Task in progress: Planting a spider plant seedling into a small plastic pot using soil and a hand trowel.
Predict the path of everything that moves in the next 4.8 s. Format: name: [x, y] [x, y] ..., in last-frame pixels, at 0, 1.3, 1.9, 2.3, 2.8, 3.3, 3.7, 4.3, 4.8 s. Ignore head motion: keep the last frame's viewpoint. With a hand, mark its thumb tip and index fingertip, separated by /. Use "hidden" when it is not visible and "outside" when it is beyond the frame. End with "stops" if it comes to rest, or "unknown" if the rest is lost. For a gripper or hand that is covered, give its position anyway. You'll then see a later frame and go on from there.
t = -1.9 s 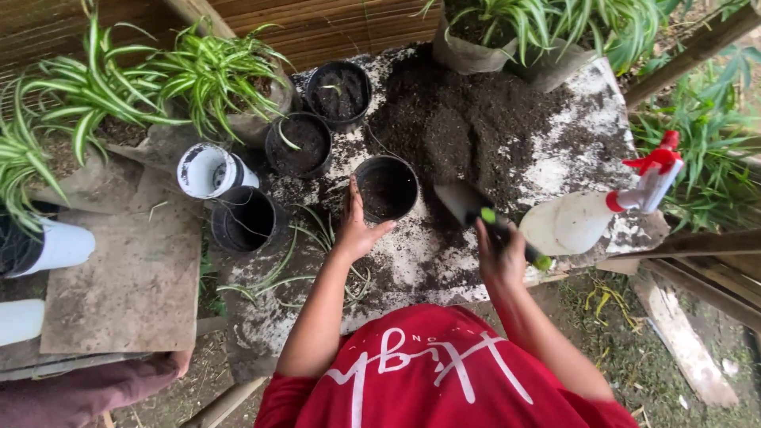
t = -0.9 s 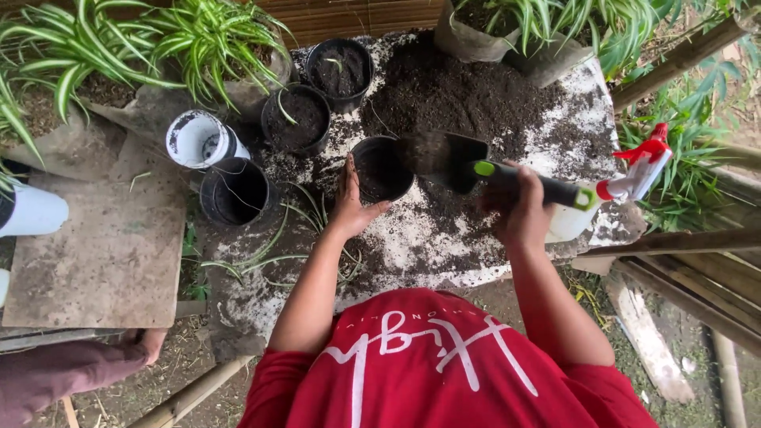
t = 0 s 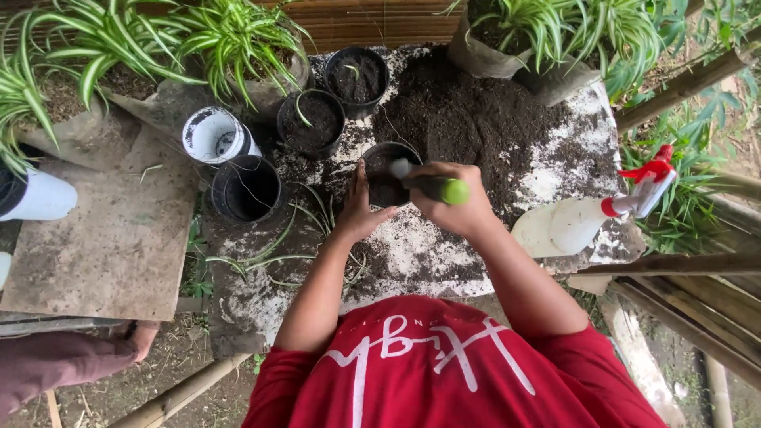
black hand trowel with green-tipped handle: [419, 181] [504, 182] [494, 257] [483, 173] [428, 158] [507, 215] [485, 184] [517, 197] [446, 192]
small black plastic pot: [390, 175] [404, 172] [403, 167] [395, 175] [362, 190] [398, 174] [411, 176] [404, 182] [395, 184]
left hand: [401, 211]/[360, 160] [402, 216]/[360, 165] [392, 202]/[359, 163] [360, 205]/[341, 164] [332, 224]/[304, 189] [365, 198]/[351, 166] [409, 214]/[359, 168] stops
right hand: [412, 194]/[408, 178] [517, 182]/[519, 181] [525, 259]/[511, 261] [514, 185]/[498, 193] [455, 161]/[448, 167] [519, 221]/[523, 212] [494, 191]/[495, 187] [538, 212]/[533, 196] [451, 219]/[449, 193]

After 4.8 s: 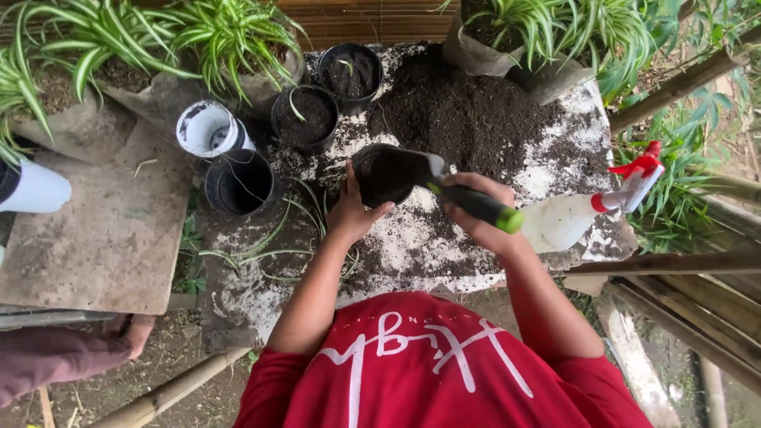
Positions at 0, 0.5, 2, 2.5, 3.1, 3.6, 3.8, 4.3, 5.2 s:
black hand trowel with green-tipped handle: [435, 185] [404, 180] [429, 87] [443, 110] [506, 194] [486, 161] [505, 221] [504, 172] [478, 159]
small black plastic pot: [383, 175] [370, 176] [389, 145] [397, 155] stops
left hand: [397, 203]/[347, 160] [396, 202]/[348, 161] [395, 207]/[343, 167] [373, 203]/[345, 165] [361, 209]/[336, 167] [361, 214]/[335, 174] [360, 213]/[334, 173] [363, 212]/[334, 171] [370, 215]/[335, 170]
right hand: [440, 212]/[439, 186] [405, 197]/[398, 182] [420, 103]/[425, 78] [436, 138]/[439, 106] [520, 202]/[524, 205] [476, 175]/[489, 157] [510, 230]/[517, 221] [494, 178]/[509, 173] [488, 151]/[489, 151]

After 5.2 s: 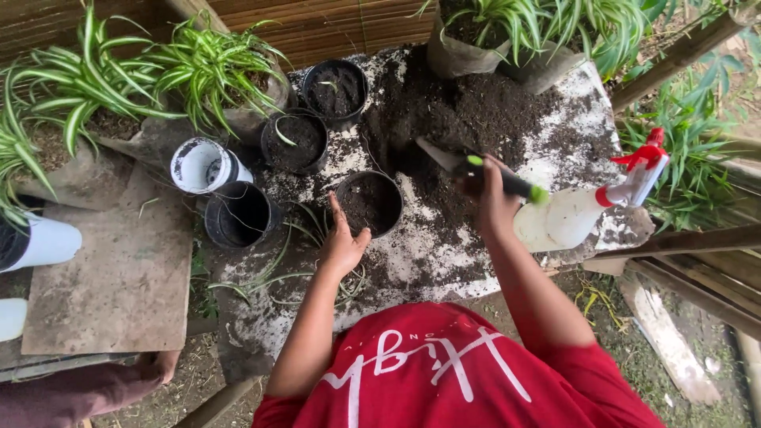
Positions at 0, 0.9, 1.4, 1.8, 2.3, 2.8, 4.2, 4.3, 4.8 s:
black hand trowel with green-tipped handle: [473, 163] [495, 191] [435, 194] [415, 194] [417, 201] [418, 202] [403, 179] stops
small spider plant seedling: hidden hidden hidden hidden [309, 225] [315, 226] [339, 176] [329, 177] [345, 162]
left hand: [369, 233]/[330, 191] [380, 212]/[348, 174] [350, 229]/[319, 223] [334, 263]/[326, 264] [313, 230]/[323, 230] [325, 227]/[325, 223] [364, 203]/[346, 199] [362, 197]/[342, 197] [345, 185]/[350, 178]
right hand: [483, 154]/[484, 153] [511, 204]/[509, 188] [436, 222]/[440, 193] [422, 215]/[412, 192] [412, 213]/[410, 196] [410, 214]/[410, 197] [390, 189]/[385, 162] stops

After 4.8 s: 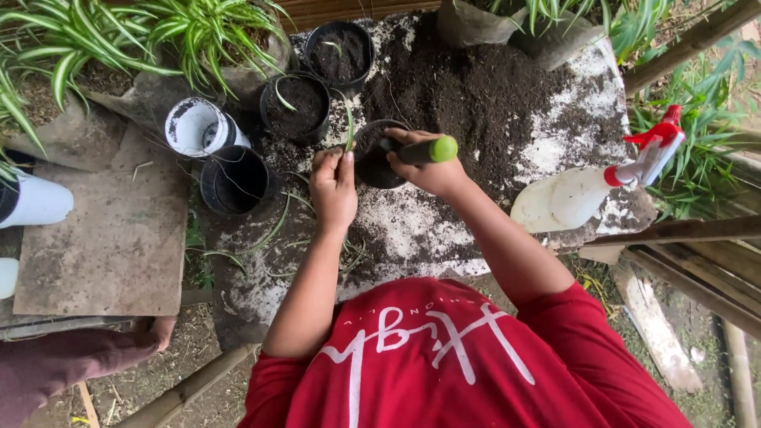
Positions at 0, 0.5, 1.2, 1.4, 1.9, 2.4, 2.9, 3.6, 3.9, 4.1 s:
black hand trowel with green-tipped handle: [404, 150] [399, 148] [415, 149] [415, 148] [417, 148] [423, 173] [479, 169] [478, 171] [502, 177] [493, 183]
small spider plant seedling: [350, 131] [333, 139] [369, 148] [369, 145] [369, 141] [379, 135] stops
left hand: [349, 155]/[355, 148] [350, 150]/[355, 147] [377, 163]/[371, 160] [377, 158]/[371, 159] [379, 163]/[369, 163] [378, 153]/[373, 158] [382, 166]/[373, 164] stops
right hand: [390, 159]/[386, 132] [388, 159]/[383, 132] [400, 156]/[403, 128] [400, 155]/[404, 128] [403, 152]/[407, 124] [410, 182]/[404, 158] [463, 155]/[461, 144] [484, 156]/[488, 162] [509, 167]/[514, 162] [497, 167]/[503, 154]

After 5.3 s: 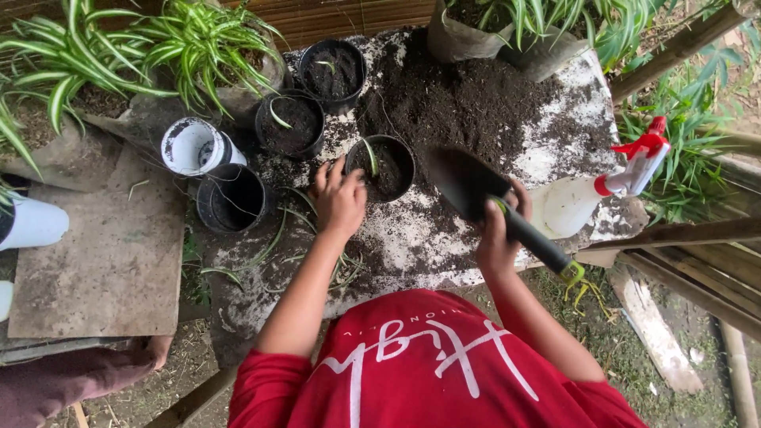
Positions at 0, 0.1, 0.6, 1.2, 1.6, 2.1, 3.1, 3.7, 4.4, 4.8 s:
black hand trowel with green-tipped handle: [496, 207] [494, 224] [458, 174] [469, 194] [435, 197] [418, 197] [479, 170] [490, 191] [439, 185] [423, 178]
left hand: [358, 183]/[360, 175] [341, 190]/[343, 167] [355, 195]/[358, 190] [374, 207]/[369, 179] [376, 207]/[367, 190] [390, 217]/[376, 196] [370, 195]/[345, 170] [379, 193]/[379, 172] [387, 199]/[372, 167] [409, 207]/[371, 175]
right hand: [488, 200]/[511, 179] [487, 216]/[507, 203] [455, 164]/[471, 157] [461, 192]/[473, 163] [425, 200]/[435, 162] [424, 203]/[413, 196] [477, 164]/[498, 158] [484, 185]/[504, 168] [430, 190]/[447, 153] [417, 185]/[428, 148]

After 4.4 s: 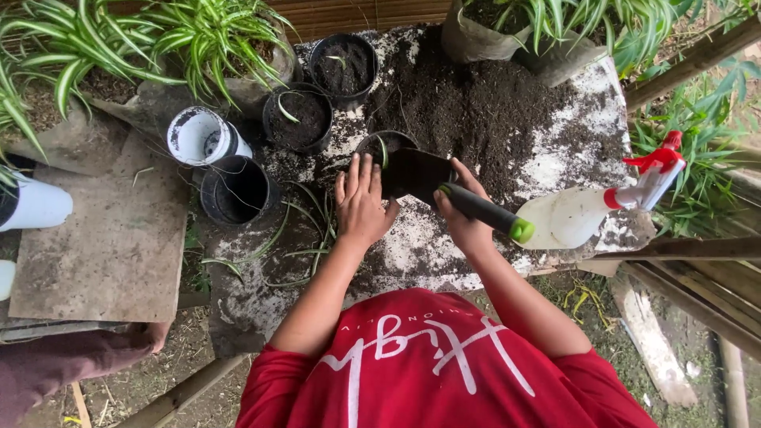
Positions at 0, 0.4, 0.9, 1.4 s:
black hand trowel with green-tipped handle: [445, 189] [429, 181] [441, 194] [449, 190]
left hand: [392, 200]/[378, 167] [414, 209]/[376, 175] [418, 213]/[386, 184] [397, 214]/[373, 179]
right hand: [436, 193]/[455, 157] [423, 188]/[437, 151] [433, 201]/[443, 167] [444, 200]/[435, 180]

